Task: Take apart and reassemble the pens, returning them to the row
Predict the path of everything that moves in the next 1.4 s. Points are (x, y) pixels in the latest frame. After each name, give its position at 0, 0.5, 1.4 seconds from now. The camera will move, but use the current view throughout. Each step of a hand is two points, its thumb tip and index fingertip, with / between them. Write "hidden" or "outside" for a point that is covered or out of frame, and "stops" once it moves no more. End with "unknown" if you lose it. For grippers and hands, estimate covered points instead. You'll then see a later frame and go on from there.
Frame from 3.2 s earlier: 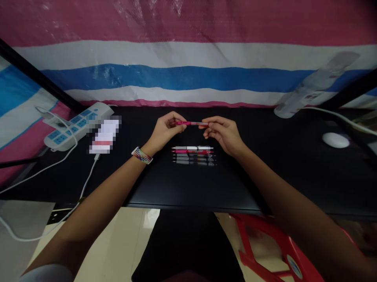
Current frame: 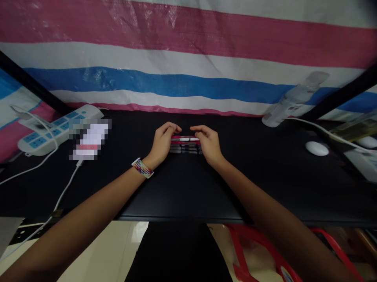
left hand: (176, 125)/(180, 131) (180, 137)/(186, 134) (178, 127)/(184, 129)

